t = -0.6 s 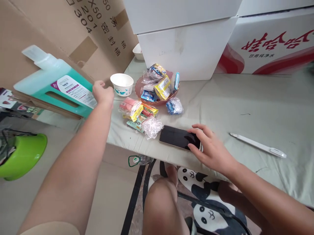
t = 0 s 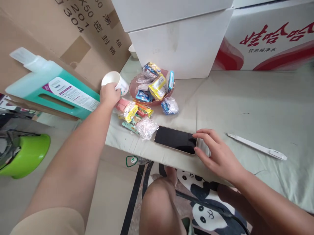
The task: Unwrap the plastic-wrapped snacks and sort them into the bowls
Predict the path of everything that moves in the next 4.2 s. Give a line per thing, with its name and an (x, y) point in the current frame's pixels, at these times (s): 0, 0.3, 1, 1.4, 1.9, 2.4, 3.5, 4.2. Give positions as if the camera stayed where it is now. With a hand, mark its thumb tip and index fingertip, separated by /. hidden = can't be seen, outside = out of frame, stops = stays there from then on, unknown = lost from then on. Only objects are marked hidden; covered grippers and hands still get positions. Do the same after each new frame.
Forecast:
white paper cup with blue pattern: (115, 84) (117, 73) (230, 100) (259, 108) stops
black smartphone: (176, 140) (174, 137) (174, 137) (174, 137) (178, 135) (188, 125) (208, 88) (208, 88)
white utility knife: (257, 147) (257, 147) (257, 147) (257, 147) (257, 147) (257, 147) (245, 140) (276, 145)
small dark blue wrapped snack: (169, 106) (169, 106) (169, 106) (169, 106) (169, 106) (169, 106) (170, 106) (222, 123)
left hand: (121, 91)/(120, 90) (127, 87)/(130, 85) (216, 120)/(228, 122) (236, 125)/(240, 112) (206, 147)/(201, 135) (199, 144)/(196, 130) (175, 109)/(168, 101) (236, 124)/(215, 112)
right hand: (198, 146)/(193, 139) (174, 124)/(169, 117) (235, 120)/(227, 119) (272, 135)/(259, 126) (232, 141)/(225, 132) (230, 142)/(219, 134) (227, 134)/(221, 131) (258, 121)/(252, 118)

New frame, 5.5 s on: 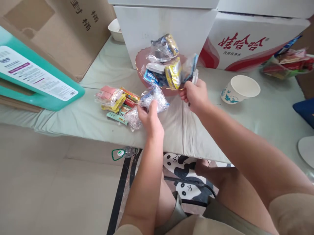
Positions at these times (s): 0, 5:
white utility knife: (193, 84) (310, 107)
pink bowl with gold rim: (164, 70) (235, 92)
small dark blue wrapped snack: (154, 99) (203, 118)
wrapped yellow snack packets: (173, 72) (162, 100)
loosely wrapped multicolored snack bundle: (164, 48) (154, 74)
wrapped blue and white snack packets: (155, 76) (149, 112)
right hand: (185, 88)/(186, 86) outside

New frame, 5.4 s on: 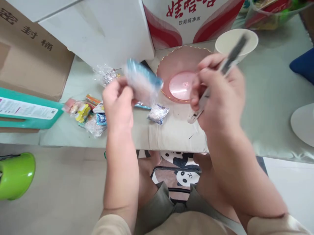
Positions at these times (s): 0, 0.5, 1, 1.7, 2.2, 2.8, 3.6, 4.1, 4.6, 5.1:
white utility knife: (219, 77) (161, 120) (159, 128) (154, 143) (180, 127) (226, 121) stops
pair of light blue snack packets: (143, 80) (148, 118) (139, 121) (146, 124) (134, 120) (176, 133) (170, 140) (173, 133) (173, 130) (176, 133)
clear plastic wrap sheet: hidden hidden hidden hidden hidden hidden (173, 155) (181, 131) (181, 134) (176, 126)
left hand: (135, 85)/(134, 81) (147, 116)/(147, 114) (136, 119)/(139, 111) (131, 115)/(153, 111) (114, 109)/(136, 103) (170, 118)/(187, 116) (168, 118)/(185, 127) (167, 118)/(178, 112) (162, 111)/(179, 112) (163, 114)/(174, 114)
right hand: (196, 75)/(200, 74) (148, 123)/(154, 120) (156, 118)/(154, 120) (144, 126)/(151, 140) (174, 128)/(176, 134) (185, 132)/(182, 130) (190, 125)/(190, 128) (184, 130)/(189, 130) (190, 133)/(185, 129) (180, 132)/(175, 133)

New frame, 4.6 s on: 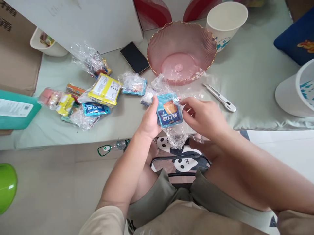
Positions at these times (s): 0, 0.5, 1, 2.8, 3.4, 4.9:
pair of light blue snack packets: (169, 110) (173, 113) (179, 107) (180, 65) stops
clear plastic wrap sheet: (178, 114) (172, 106) (163, 106) (179, 106) (162, 116) (164, 118)
left hand: (156, 91)/(173, 94) (157, 93)/(168, 95) (164, 100)/(156, 103) (142, 95)/(143, 100) (129, 111)/(128, 106) (130, 114)/(131, 117)
right hand: (186, 112)/(181, 109) (177, 111)/(172, 113) (163, 115)/(168, 113) (194, 114)/(193, 98) (189, 126)/(187, 130) (192, 111)/(192, 97)

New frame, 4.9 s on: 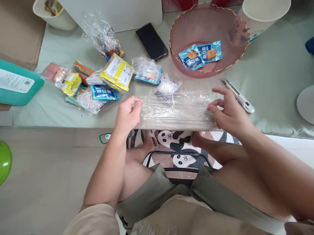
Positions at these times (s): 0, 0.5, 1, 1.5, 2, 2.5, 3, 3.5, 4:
clear plastic wrap sheet: (177, 110) (180, 111) (181, 110) (197, 114) (203, 118) (211, 109) (198, 105) (198, 105) (204, 110)
left hand: (141, 102)/(142, 105) (146, 99)/(145, 102) (142, 97)/(140, 97) (170, 126)/(193, 121) (187, 132)/(195, 121) (198, 114)/(195, 118) (182, 107)/(179, 96) (190, 125)/(194, 119) (186, 116)/(190, 102)
right hand: (208, 106)/(209, 92) (215, 110)/(215, 94) (183, 129)/(178, 129) (218, 118)/(206, 119) (217, 131)/(218, 132) (223, 110)/(225, 114) (219, 109)/(224, 100) (204, 129)/(200, 113) (213, 111)/(215, 100)

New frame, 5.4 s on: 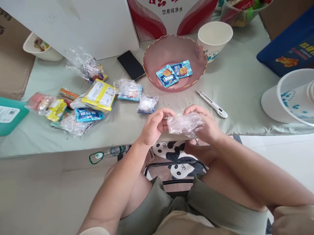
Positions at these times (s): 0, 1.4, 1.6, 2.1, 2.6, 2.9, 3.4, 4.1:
white utility knife: (212, 104) (212, 104) (212, 104) (206, 106) (174, 113) (175, 112) (166, 117) (185, 105)
small dark blue wrapped snack: (148, 104) (148, 104) (148, 104) (151, 112) (159, 112) (147, 107) (150, 106) (155, 112)
left hand: (167, 112)/(171, 118) (195, 111)/(192, 112) (176, 108)/(176, 113) (152, 120)/(150, 110) (157, 115)/(152, 102) (152, 110)/(150, 102) (154, 110)/(147, 101) (151, 117)/(151, 103)
right hand: (188, 115)/(186, 116) (200, 27)/(204, 25) (212, 31)/(203, 33) (202, 109)/(203, 106) (173, 113)/(171, 117) (168, 113)/(174, 113) (164, 113)/(164, 129) (176, 115)/(176, 104)

